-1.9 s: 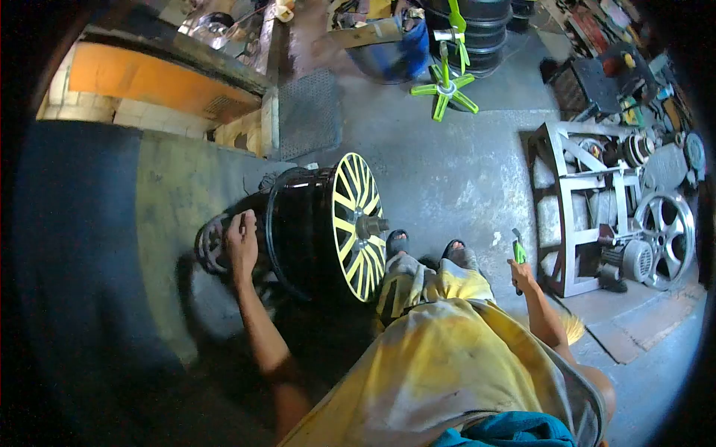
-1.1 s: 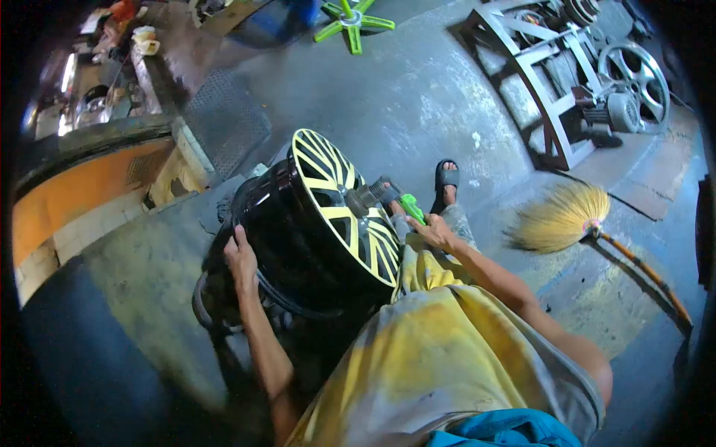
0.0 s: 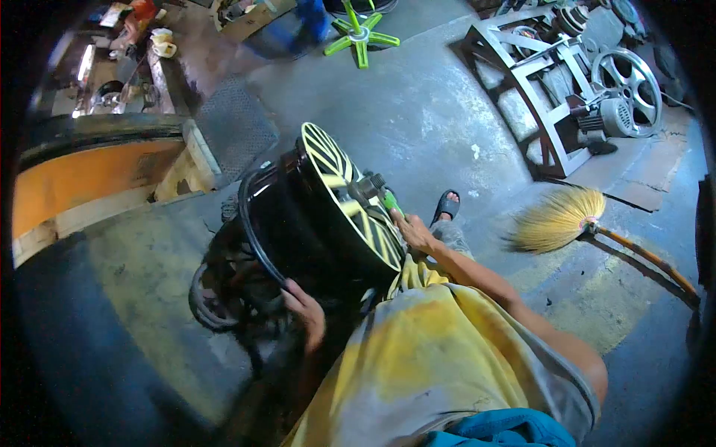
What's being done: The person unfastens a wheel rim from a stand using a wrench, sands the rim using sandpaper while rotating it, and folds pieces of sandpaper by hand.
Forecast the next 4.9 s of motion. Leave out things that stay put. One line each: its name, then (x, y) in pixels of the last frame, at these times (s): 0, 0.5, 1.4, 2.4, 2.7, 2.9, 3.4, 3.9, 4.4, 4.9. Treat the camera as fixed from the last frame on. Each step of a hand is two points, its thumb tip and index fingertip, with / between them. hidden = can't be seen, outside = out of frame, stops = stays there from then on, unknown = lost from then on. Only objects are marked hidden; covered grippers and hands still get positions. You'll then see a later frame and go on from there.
green pipe wrench: (390, 203) (390, 203) (388, 204) (389, 211) (389, 213) (390, 212) (385, 209) (368, 194) (347, 167) (338, 151)
left hand: (292, 278)/(281, 276) (230, 221)/(241, 218) (248, 173)/(244, 183) (333, 305)/(329, 299) (291, 236)/(291, 234) (292, 229)/(290, 227) (291, 236)/(288, 232) (219, 213)/(236, 209) (247, 179)/(243, 191) (242, 180)/(241, 190)
right hand: (391, 210)/(399, 218) (395, 208)/(402, 213) (392, 209)/(393, 222) (388, 223)/(400, 210) (395, 233)/(407, 233) (398, 227)/(402, 236) (394, 227)/(398, 231) (368, 208)/(373, 200) (329, 141)/(333, 150) (320, 128)/(320, 135)

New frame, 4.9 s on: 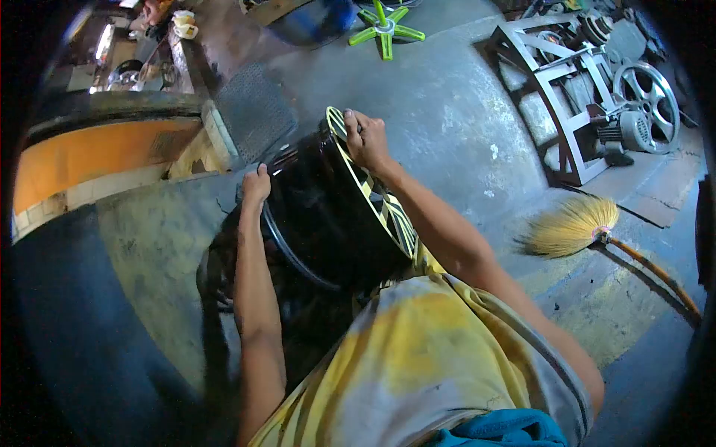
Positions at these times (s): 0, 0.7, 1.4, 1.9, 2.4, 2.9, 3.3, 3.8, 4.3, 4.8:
green pipe wrench: (362, 136) (374, 154) (361, 132) (372, 145) (384, 142) (387, 135) (393, 125) (411, 90) (372, 403) outside
left hand: (261, 160)/(259, 170) (262, 159)/(262, 169) (264, 165)/(267, 177) (264, 164)/(267, 175) (264, 161)/(267, 173) (263, 174)/(265, 187) (253, 231)/(267, 236) (419, 128)/(431, 127) (408, 368)/(429, 347) outside
right hand: (346, 111)/(345, 119) (332, 98)/(337, 93) (332, 77)/(344, 76) (333, 84)/(345, 87) (341, 85)/(363, 106) (430, 124)/(443, 132) (406, 77)/(425, 82) (498, 149)/(487, 142) (574, 260)/(571, 313) (434, 129)/(435, 116)

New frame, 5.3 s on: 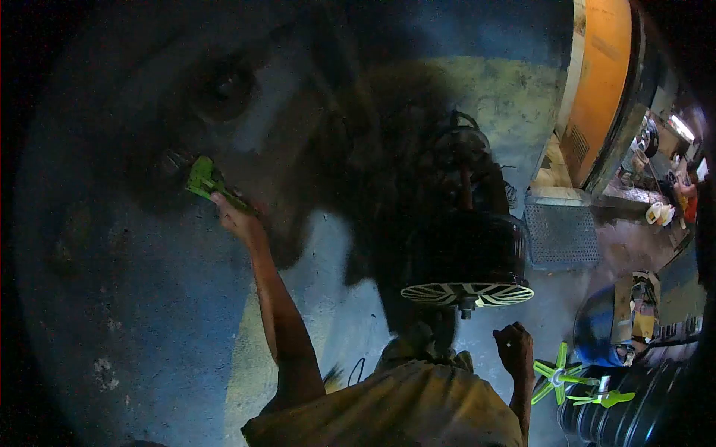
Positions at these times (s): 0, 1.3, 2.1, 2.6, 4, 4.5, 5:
reddish-brown sandpaper piece: hidden hidden hidden hidden (641, 291) (655, 274) (650, 245)
left hand: (208, 193)/(235, 190) (552, 220)/(549, 215) (562, 249)/(556, 247) (575, 269)/(569, 274) (564, 245)/(558, 238) (637, 260)/(633, 263) (648, 234)/(644, 240)
right hand: (498, 332)/(505, 337) (528, 375)/(528, 378) (612, 314)/(614, 318) (638, 302)/(641, 306) (639, 288)/(643, 285) (660, 271)/(661, 270) (655, 246)/(654, 244)

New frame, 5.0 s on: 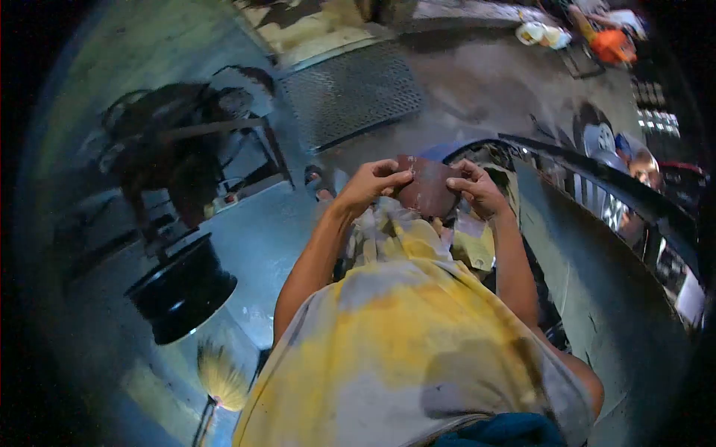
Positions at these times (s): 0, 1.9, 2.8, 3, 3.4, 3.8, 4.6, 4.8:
black wheel rim with yellow spokes: (182, 289) (182, 289) (164, 298) stops
reddish-brown sandpaper piece: (427, 186) (182, 330) (169, 347) (174, 343) (190, 334) (195, 325) (192, 326) (189, 332)
left hand: (409, 174)/(407, 175) (177, 355)/(167, 350) (177, 354)/(162, 349) (181, 357)/(169, 349) (194, 344)/(185, 337) (193, 332)/(192, 329) (192, 331)/(188, 326) (186, 338)/(182, 329)
right hand: (452, 181)/(453, 170) (195, 302)/(192, 305) (170, 339)/(169, 340) (183, 335)/(182, 332) (198, 335)/(194, 335) (195, 328)/(192, 326) (194, 329)/(192, 327) (190, 332)/(187, 330)

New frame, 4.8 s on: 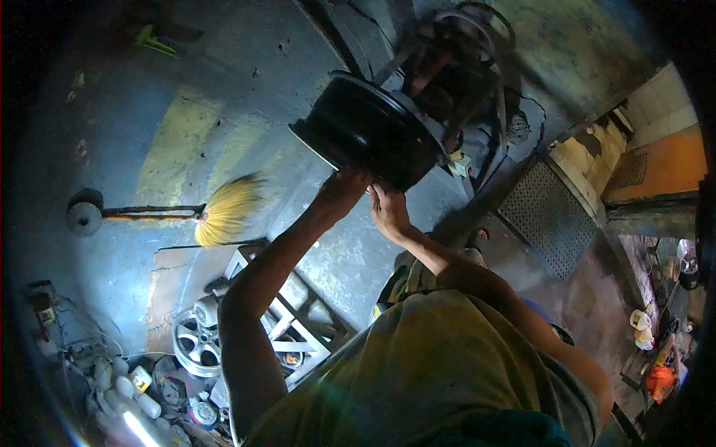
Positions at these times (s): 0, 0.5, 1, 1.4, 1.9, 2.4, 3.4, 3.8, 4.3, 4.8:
reddish-brown sandpaper piece: (371, 186) (361, 171) (361, 168) (368, 163) (364, 181) (349, 173) (325, 159) (342, 167) (369, 186) (376, 186)
left hand: (362, 182)/(369, 173) (347, 172)/(357, 163) (352, 162)/(362, 156) (353, 157)/(363, 154) (353, 177)/(362, 171) (338, 180)/(346, 169) (315, 169)/(313, 150) (316, 173)/(328, 155) (328, 172)/(338, 157) (362, 187)/(366, 180)
right hand: (372, 187)/(371, 182) (363, 171)/(358, 166) (363, 162)/(364, 162) (368, 158)/(373, 158) (365, 179)/(363, 173) (357, 176)/(352, 173) (343, 164)/(335, 156) (356, 175)/(349, 165) (382, 190)/(383, 182) (375, 191)/(373, 187)

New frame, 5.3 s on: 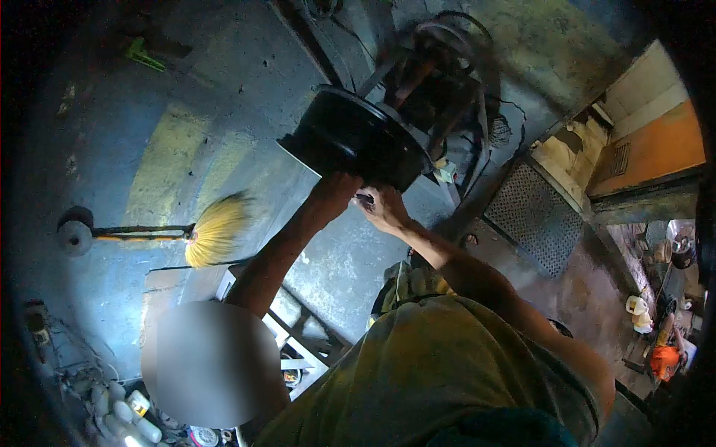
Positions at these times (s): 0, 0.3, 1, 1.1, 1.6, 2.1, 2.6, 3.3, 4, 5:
black wheel rim with yellow spokes: (355, 141) (353, 142) (350, 149) (350, 148) (348, 144) (358, 148) (363, 148) (354, 151) (354, 154) (355, 158)
reddish-brown sandpaper piece: (362, 197) (377, 190) (381, 107) (378, 104) (394, 111) (391, 121) (398, 133) (387, 139) (394, 134) (401, 143)
left hand: (346, 188)/(355, 183) (358, 180)/(371, 174) (370, 121)/(373, 114) (366, 116)/(370, 108) (392, 123)/(390, 107) (397, 128)/(396, 128) (402, 133)/(403, 134) (387, 139)/(388, 142) (402, 136)/(395, 133) (410, 147)/(396, 146)
right hand: (360, 195)/(359, 191) (375, 185)/(376, 180) (388, 117)/(385, 110) (384, 111)/(381, 104) (408, 109)/(396, 103) (390, 117)/(388, 118) (390, 126)/(390, 126) (377, 132)/(372, 132) (388, 124)/(387, 124) (392, 129)/(390, 131)

